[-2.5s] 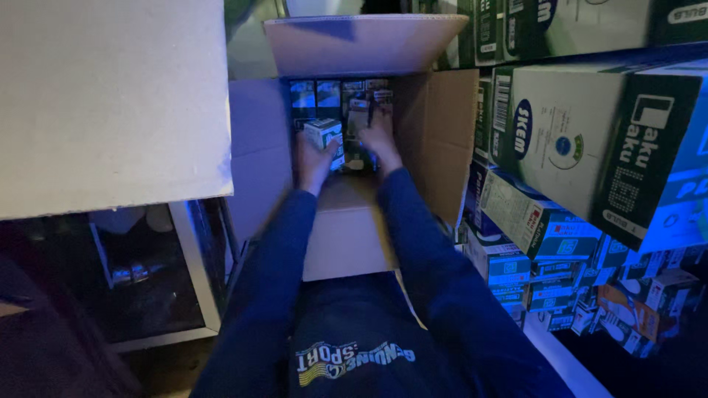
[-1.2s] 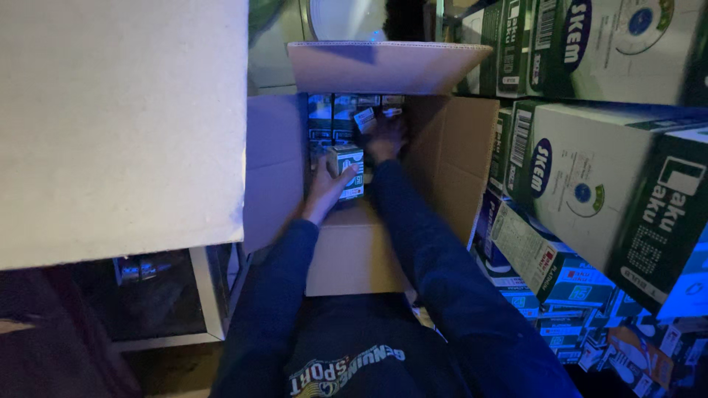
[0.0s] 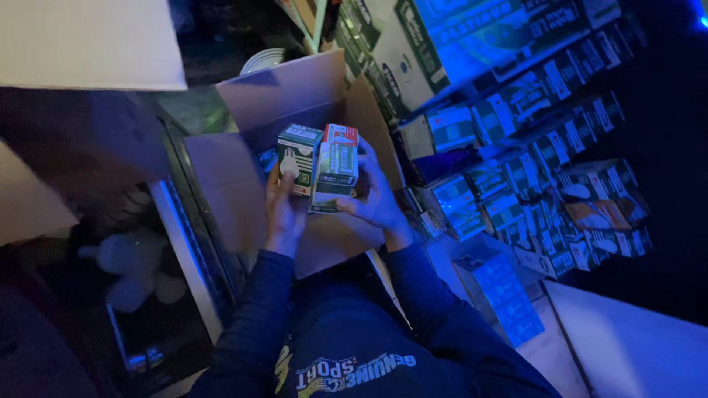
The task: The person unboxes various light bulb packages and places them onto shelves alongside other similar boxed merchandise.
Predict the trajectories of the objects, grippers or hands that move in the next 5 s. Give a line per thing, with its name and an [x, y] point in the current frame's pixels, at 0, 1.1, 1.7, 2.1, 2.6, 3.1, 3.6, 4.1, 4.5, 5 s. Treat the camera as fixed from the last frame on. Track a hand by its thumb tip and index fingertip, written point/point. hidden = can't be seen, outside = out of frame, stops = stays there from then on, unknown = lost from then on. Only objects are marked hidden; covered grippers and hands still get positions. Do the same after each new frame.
green and white 15W Laku bulb box: [298, 158] [349, 185] [391, 228] [450, 224] [455, 210] [441, 213] [437, 218] [443, 212] [406, 209] [416, 206]
red and white Vusicon bulb box: [341, 140] [383, 213] [433, 282] [489, 284] [501, 264] [487, 265] [482, 268] [483, 254] [536, 174] [505, 157]
light green 5W bulb box: [334, 177] [387, 256] [574, 263] [652, 181] [640, 132] [567, 130] [538, 134] stops
left hand: [290, 172]/[290, 153] [339, 198]/[355, 184] [379, 238]/[399, 224] [442, 241]/[440, 227] [448, 224]/[448, 213] [432, 227]/[433, 215] [427, 233]/[437, 223] [430, 228]/[424, 219] [406, 229]/[397, 217] [428, 222]/[396, 205]
right hand: [339, 203]/[341, 160] [405, 288]/[411, 233] [560, 276]/[614, 255] [610, 186]/[696, 184] [606, 148]/[675, 138] [546, 144]/[593, 118] [538, 161]/[580, 138] [485, 262]/[490, 214] [539, 179]/[577, 159] [493, 156]/[523, 141]

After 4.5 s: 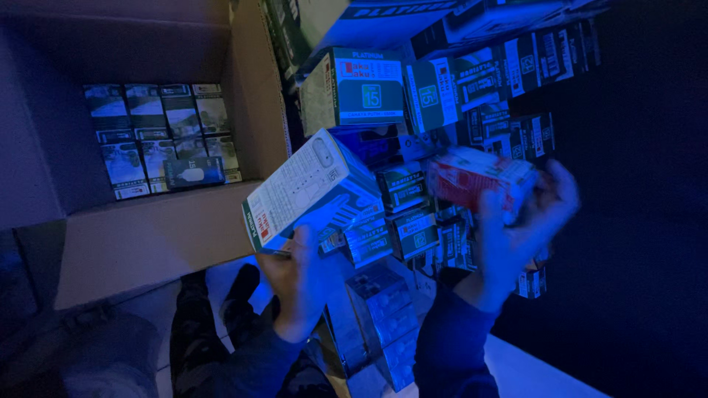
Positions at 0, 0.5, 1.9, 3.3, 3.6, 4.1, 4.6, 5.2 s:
green and white 15W Laku bulb box: [313, 196] [328, 194] [426, 162] [395, 180] stops
red and white Vusicon bulb box: [482, 182] [450, 152] hidden [438, 167] stops
dark Morgled bulb box: [195, 172] [195, 172] [195, 172] [195, 172] [195, 172] [195, 172] [170, 172] [91, 143]
left hand: [305, 230]/[295, 207] [339, 225]/[296, 191] [380, 237]/[357, 177] [259, 270]/[218, 229] [200, 265]/[169, 224] [110, 190]/[74, 156] [112, 217]/[90, 187] [108, 157]/[48, 131]
right hand: [494, 193]/[546, 176] [443, 148]/[484, 136] [412, 180]/[466, 157] [303, 264]/[305, 247] [191, 257]/[186, 237] [156, 125]/[159, 96] [151, 174]/[139, 156] [106, 157]/[82, 109]

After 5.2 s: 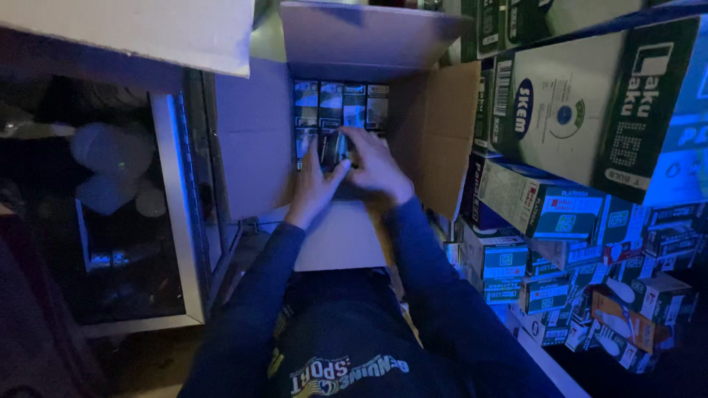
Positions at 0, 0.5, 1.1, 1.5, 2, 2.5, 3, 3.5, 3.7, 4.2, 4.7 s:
dark Morgled bulb box: [335, 150] [347, 168] [409, 199] [445, 242] [491, 235] [515, 263] [538, 296] [562, 297] [568, 284] [566, 253] [557, 251]
green Platinum 15 bulb box: [544, 206] [544, 206] [544, 206] [544, 206] [544, 206] [544, 206] [544, 206] [550, 211] [549, 207] [556, 199] [558, 199]
left hand: [346, 166]/[313, 137] [327, 174]/[319, 145] [388, 241]/[392, 190] [428, 268]/[442, 231] [478, 271]/[496, 226] [484, 274]/[511, 237] [486, 281]/[510, 238] [521, 249]/[545, 203] [517, 231]/[545, 184] [520, 251]/[541, 205] [534, 266]/[541, 202]
right hand: [348, 168]/[343, 129] [363, 178]/[389, 133] [432, 249]/[479, 195] [461, 305]/[532, 249] [602, 296]/outside [544, 346]/[609, 289] [585, 348]/[619, 314] [613, 352]/[648, 324] [595, 322]/[636, 311] [567, 274]/[609, 290] [645, 280]/outside

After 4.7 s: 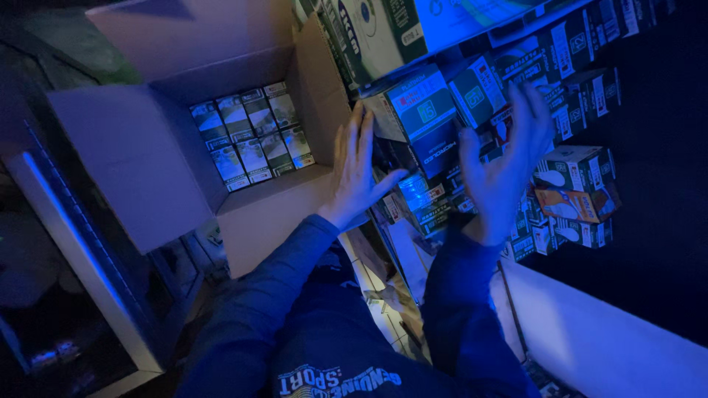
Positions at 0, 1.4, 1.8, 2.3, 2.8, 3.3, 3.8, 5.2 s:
white and green 10W SKEM bulb box: hidden hidden hidden [240, 159] [240, 159] [240, 154] [241, 150] [204, 123]
green Platinum 15 bulb box: [412, 106] [404, 105] [413, 104] [392, 113] stops
green Platinum 15 bulb box: [477, 94] [469, 82] [457, 88] stops
left hand: [405, 173]/[367, 111] [410, 175]/[363, 110] [405, 181]/[362, 109] [293, 180]/[255, 144] [247, 197]/[226, 176] [234, 169]/[217, 149] [229, 172]/[218, 161] [207, 142]/[166, 119]
right hand: [466, 134]/[513, 98] [453, 99]/[485, 79] [463, 124]/[483, 107] [301, 201]/[300, 191] [246, 195]/[236, 168] [216, 133]/[213, 119] [229, 156]/[222, 138] [208, 74]/[197, 71]

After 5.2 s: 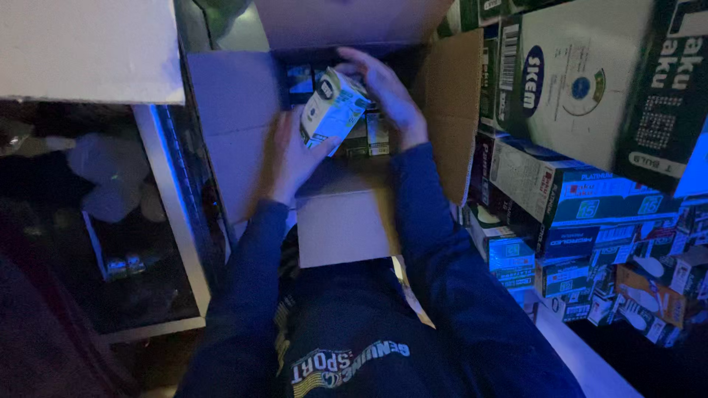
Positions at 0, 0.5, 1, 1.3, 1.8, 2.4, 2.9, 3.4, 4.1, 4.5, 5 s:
white and green 10W SKEM bulb box: [333, 112] [337, 151] [331, 143] [330, 144] [332, 144] [330, 146] [328, 144] [331, 144] [315, 146] [349, 164] [400, 205]
white and green 10W SKEM bulb box: [377, 133] hidden hidden hidden hidden hidden hidden hidden [364, 125] [390, 162] [416, 201]
left hand: [337, 141]/[307, 105] [338, 172]/[307, 148] [335, 164]/[301, 142] [334, 165]/[302, 143] [335, 165]/[302, 140] [333, 165]/[300, 143] [332, 164]/[298, 141] [334, 166]/[301, 142] [327, 180]/[284, 155] [345, 211]/[328, 163] [399, 274]/[381, 210]
right hand: [367, 73]/[349, 59] [340, 118]/[343, 107] [341, 131]/[341, 113] [337, 126]/[338, 110] [339, 136]/[339, 114] [341, 119]/[343, 108] [345, 142]/[350, 134] [346, 121]/[353, 116] [359, 157]/[371, 113] [421, 222]/[442, 184] [464, 322]/[509, 241]

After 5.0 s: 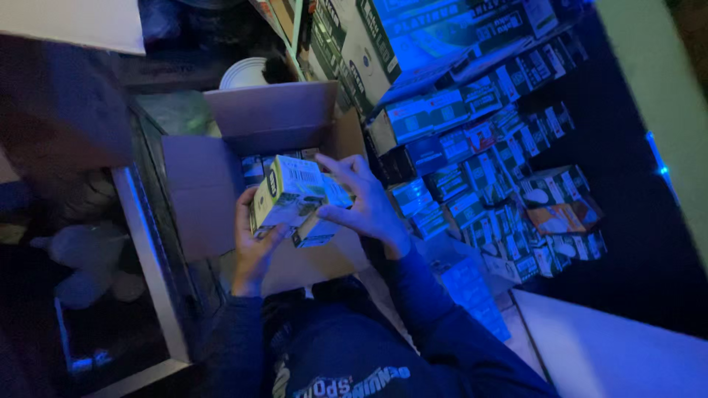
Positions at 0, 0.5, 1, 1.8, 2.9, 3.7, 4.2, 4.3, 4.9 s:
white and green 10W SKEM bulb box: [285, 196] [283, 190] [257, 188] [284, 192] [260, 210] [299, 207] [313, 238] [313, 239] [313, 225]
white and green 10W SKEM bulb box: [323, 212] [327, 204] [317, 209] [335, 206] [348, 197] [364, 183] [336, 188] [333, 192] [342, 189]
left hand: [287, 226]/[260, 191] [287, 218]/[238, 184] [247, 216]/[256, 196] [273, 222]/[271, 197] [242, 238]/[271, 218] [303, 235]/[263, 198] [317, 243]/[278, 193] [315, 230]/[279, 193] [265, 221]/[269, 183]
right hand: [318, 217]/[323, 159] [319, 220]/[325, 164] [318, 243]/[328, 168] [334, 227]/[352, 171] [385, 201]/[364, 170] [396, 212]/[385, 179] [363, 213]/[368, 174] [357, 221]/[358, 183] [351, 232]/[361, 192]

